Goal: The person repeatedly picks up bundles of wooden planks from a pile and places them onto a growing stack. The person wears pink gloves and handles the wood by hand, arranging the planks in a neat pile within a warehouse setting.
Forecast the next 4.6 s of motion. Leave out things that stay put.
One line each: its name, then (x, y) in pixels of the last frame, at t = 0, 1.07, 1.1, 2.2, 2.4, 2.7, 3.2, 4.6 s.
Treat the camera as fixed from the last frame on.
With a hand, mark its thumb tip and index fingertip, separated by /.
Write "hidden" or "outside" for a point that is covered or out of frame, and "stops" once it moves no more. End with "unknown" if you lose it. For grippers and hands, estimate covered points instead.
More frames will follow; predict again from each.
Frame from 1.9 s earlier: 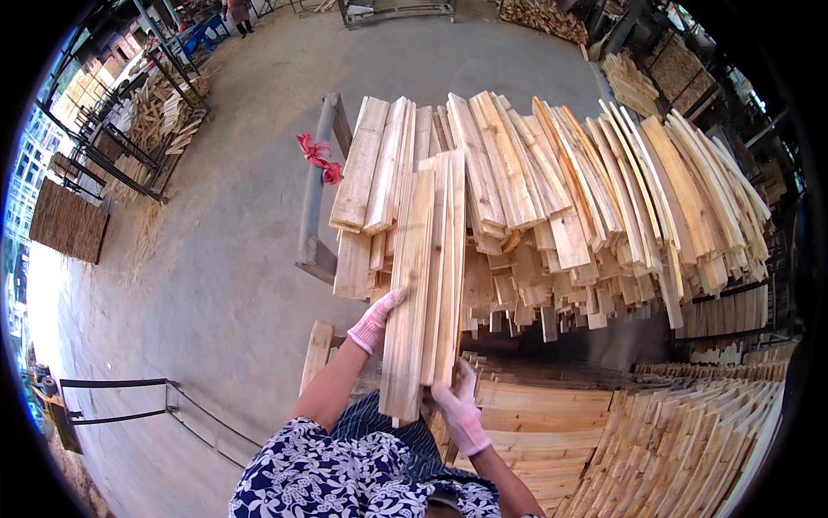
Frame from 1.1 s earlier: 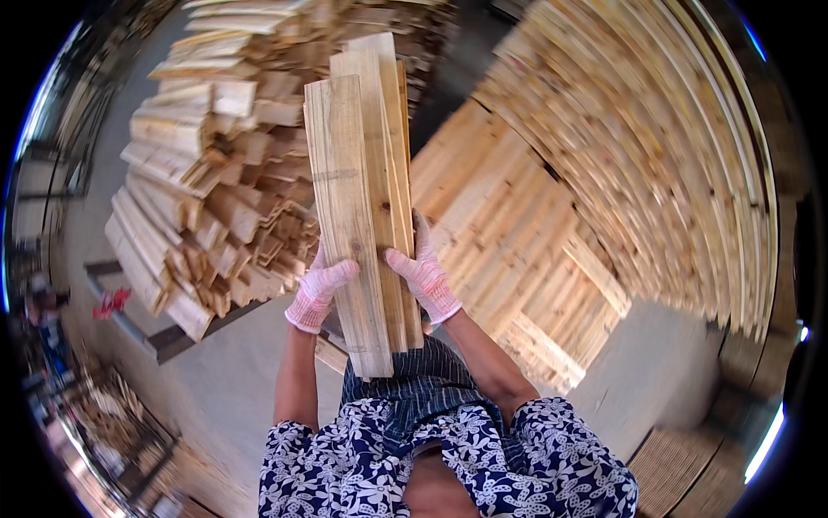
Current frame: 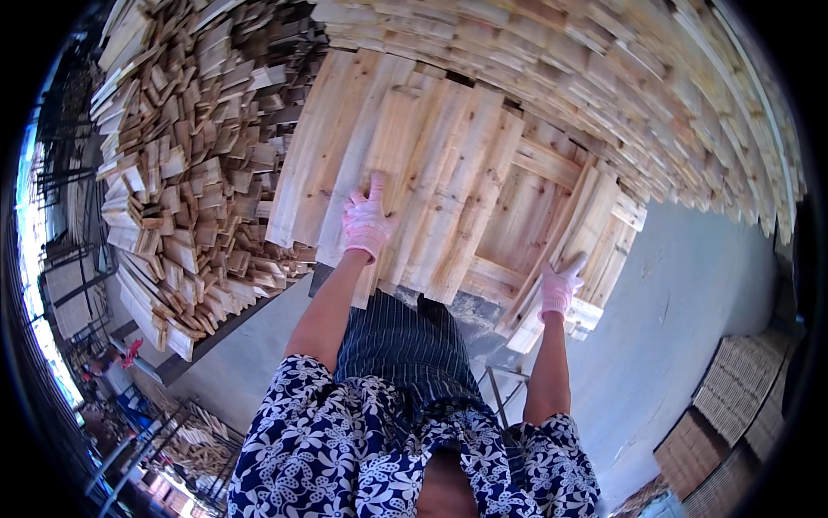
bundle of wooden planks: (386, 181) (387, 176) (387, 177) (303, 293) (318, 288) (319, 270) (312, 277) hidden
small bundle of tan planks: (569, 253) (566, 240) (566, 240) (446, 134) (409, 95) (403, 90) (379, 97) hidden
left hand: (391, 217)/(373, 173) (403, 199)/(388, 162) (399, 199)/(385, 162) (344, 292)/(323, 277) (359, 289)/(348, 273) (377, 271)/(366, 258) (370, 266)/(358, 257) (159, 316)/(173, 322)
right hand: (543, 265)/(585, 256) (497, 224)/(522, 212) (500, 224)/(524, 211) (467, 171)/(464, 124) (438, 121)/(418, 80) (435, 115)/(418, 74) (410, 140)/(393, 105) (175, 288)/(168, 268)

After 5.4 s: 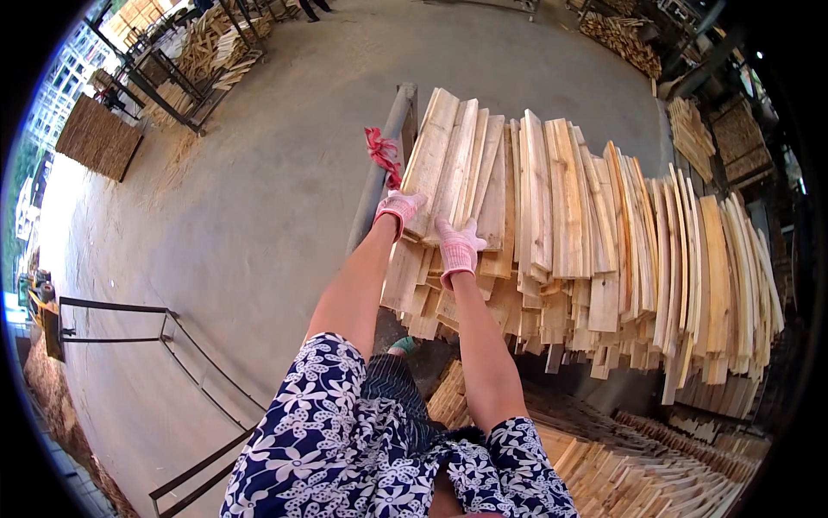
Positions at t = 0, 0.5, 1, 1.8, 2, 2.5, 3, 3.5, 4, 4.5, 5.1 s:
large bundle of wooden planks: (450, 168) (441, 217) (432, 226) (423, 294) (425, 290) (492, 325) (503, 449) (488, 473) (482, 458) (475, 475) (479, 473)
single pale wooden plank: hidden (487, 212) (475, 212) (477, 278) (489, 261) (595, 341) (533, 495) (495, 513) stops
left hand: (425, 197)/(399, 193) (424, 278)/(388, 249) (409, 284)/(386, 264) (389, 308)/(388, 286) (382, 307)/(395, 293) (449, 356)/(461, 313) (484, 439)/(493, 426) (466, 477)/(489, 456) (435, 448)/(457, 422) (441, 481)/(460, 457) (435, 493)/(472, 477)
right hand: (439, 219)/(475, 223) (446, 292)/(483, 284) (440, 263)/(485, 248) (425, 345)/(468, 319) (428, 320)/(473, 297) (482, 374)/(537, 372) (479, 468)/(493, 481) (466, 511)/(471, 514) (480, 481)/(507, 493) (435, 513)/outside outside

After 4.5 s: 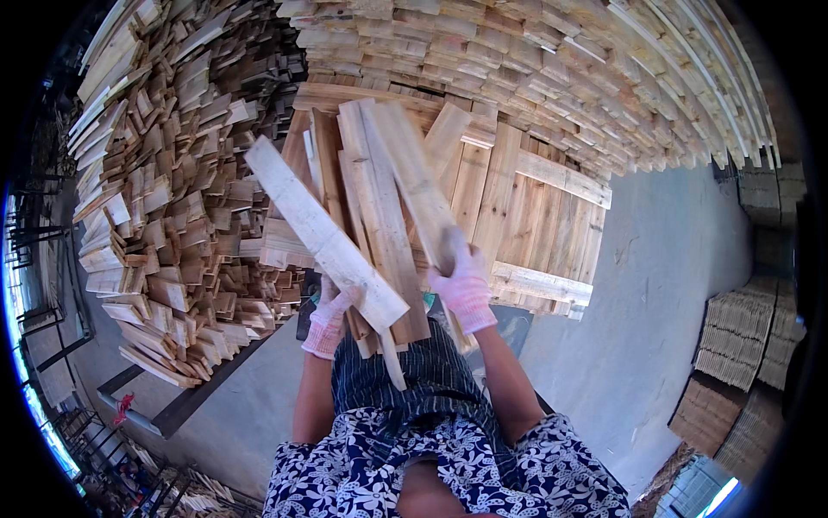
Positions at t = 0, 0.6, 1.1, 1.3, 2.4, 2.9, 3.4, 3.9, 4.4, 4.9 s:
large bundle of wooden planks: (369, 227) (374, 216) (387, 228) (395, 225) (425, 228) (399, 226) (399, 221) (402, 214) (394, 225) (542, 240)
left hand: (354, 290)/(337, 261) (398, 280)/(356, 239) (403, 285)/(341, 260) (392, 288)/(334, 265) (467, 254)/(429, 218) (557, 279)/(545, 259) (403, 258)/(360, 240) (411, 258)/(351, 236) (428, 239)/(384, 239) (544, 281)/(515, 245)
right hand: (436, 270)/(458, 229) (504, 230)/(516, 229) (411, 212)/(448, 178) (434, 211)/(471, 186) (515, 236)/(539, 210) (546, 286)/(568, 255) (529, 266)/(554, 241) (411, 220)/(435, 178) (548, 257)/(570, 233) (562, 237)/(573, 220)

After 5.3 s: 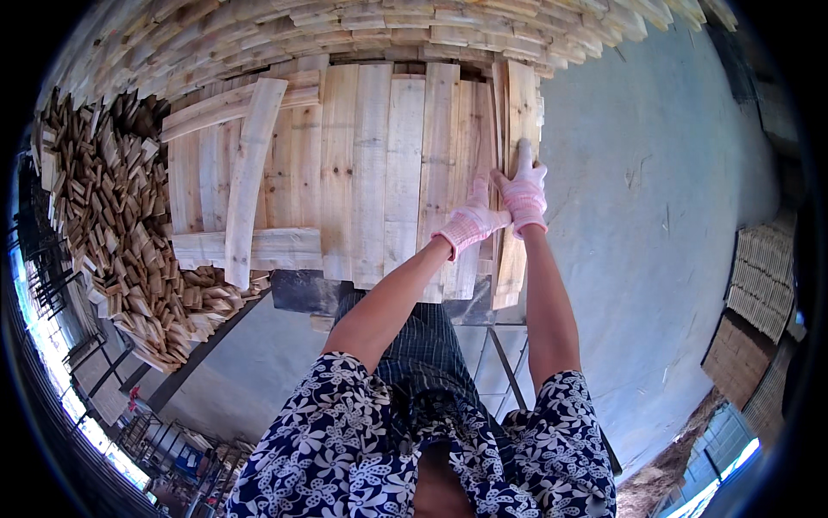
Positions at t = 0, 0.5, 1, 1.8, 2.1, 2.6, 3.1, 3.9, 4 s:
large bundle of wooden planks: (515, 181) (520, 182) (507, 204) (526, 192) (529, 183) hidden hidden hidden hidden
single pale wooden plank: (250, 179) (252, 170) (375, 194) (403, 186) (403, 186) hidden hidden hidden hidden
small bundle of pale planks: hidden hidden hidden hidden hidden hidden (124, 273) (141, 269) (154, 273)
small bundle of narrow planks: hidden hidden hidden hidden hidden hidden (115, 305) (123, 318) (133, 320)
left hand: (509, 224)/(485, 179) (258, 211)/(232, 185) (379, 225)/(367, 191) (396, 276)/(387, 254) (375, 300)/(371, 280) (193, 316)/(188, 310) (130, 285)/(137, 283) (120, 326)/(129, 312) (123, 319)/(132, 305)
right hand: (496, 174)/(525, 146) (505, 196)/(538, 173) (491, 199)/(518, 172) (515, 183)/(536, 167) (522, 176)/(535, 159) (391, 185)/(390, 161) (168, 298)/(161, 292) (109, 315)/(121, 296) (120, 320)/(129, 298)

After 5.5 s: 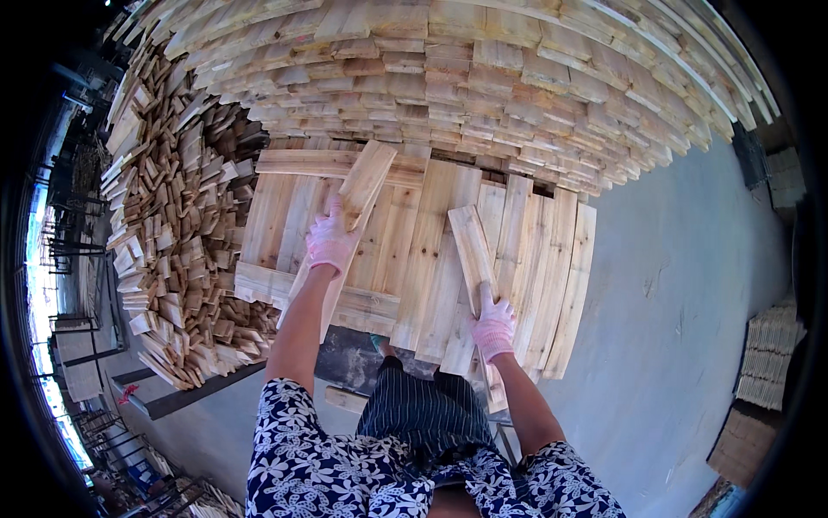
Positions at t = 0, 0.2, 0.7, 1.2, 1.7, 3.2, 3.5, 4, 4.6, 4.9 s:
small bundle of pale planks: (481, 295) (497, 252) (510, 212) (511, 211) (508, 200) stops
small bundle of narrow planks: (339, 233) (345, 239) (343, 302) (437, 410) (454, 375) (469, 329) (462, 336) hidden hidden hidden
left hand: (360, 237)/(332, 203) (367, 239)/(339, 206) (354, 296)/(330, 279) (432, 409)/(432, 407) (447, 380)/(452, 375) (339, 306)/(348, 283) (345, 310)/(342, 281) (173, 317)/(154, 311) (173, 302)/(163, 296) (172, 316)/(166, 308)
right hand: (473, 317)/(486, 283) (506, 281)/(500, 247) (522, 227)/(509, 195) (596, 232)/(600, 232) (587, 274)/(589, 274) (512, 349)/(498, 323) (514, 347)/(502, 316) (225, 332)/(211, 318) (166, 285)/(157, 288) (169, 300)/(159, 298)

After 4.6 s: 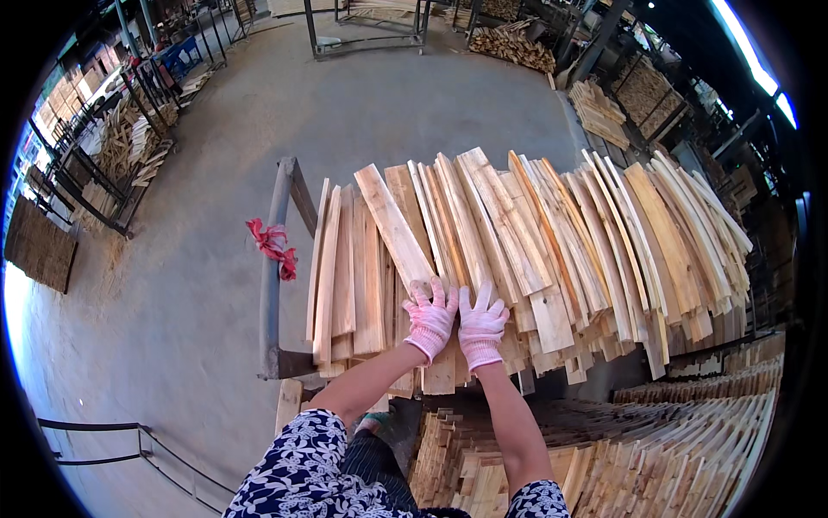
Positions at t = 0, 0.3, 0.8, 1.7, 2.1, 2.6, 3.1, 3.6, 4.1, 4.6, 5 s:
thick bundle of wooden slats: (450, 227) (450, 255) (465, 321) (447, 379) (464, 426) outside outside outside outside outside outside
pair of wide wooden planks: (395, 231) (399, 242) (399, 302) (386, 351) (398, 400) (517, 513) (529, 487) (533, 488) (530, 501) (537, 476) (532, 475)
left hand: (444, 313)/(451, 288) (432, 333)/(441, 315) (408, 389)/(386, 365) (392, 407)/(397, 405) (391, 458)/(393, 445) outside (484, 506)/(497, 483) (506, 506)/(535, 479) (490, 510)/(521, 498) (499, 487)/(529, 479) outside
right hand: (471, 310)/(467, 288) (458, 339)/(462, 318) (490, 392)/(498, 377) (465, 400)/(443, 393) (479, 449)/(448, 437) outside outside outside outside outside outside

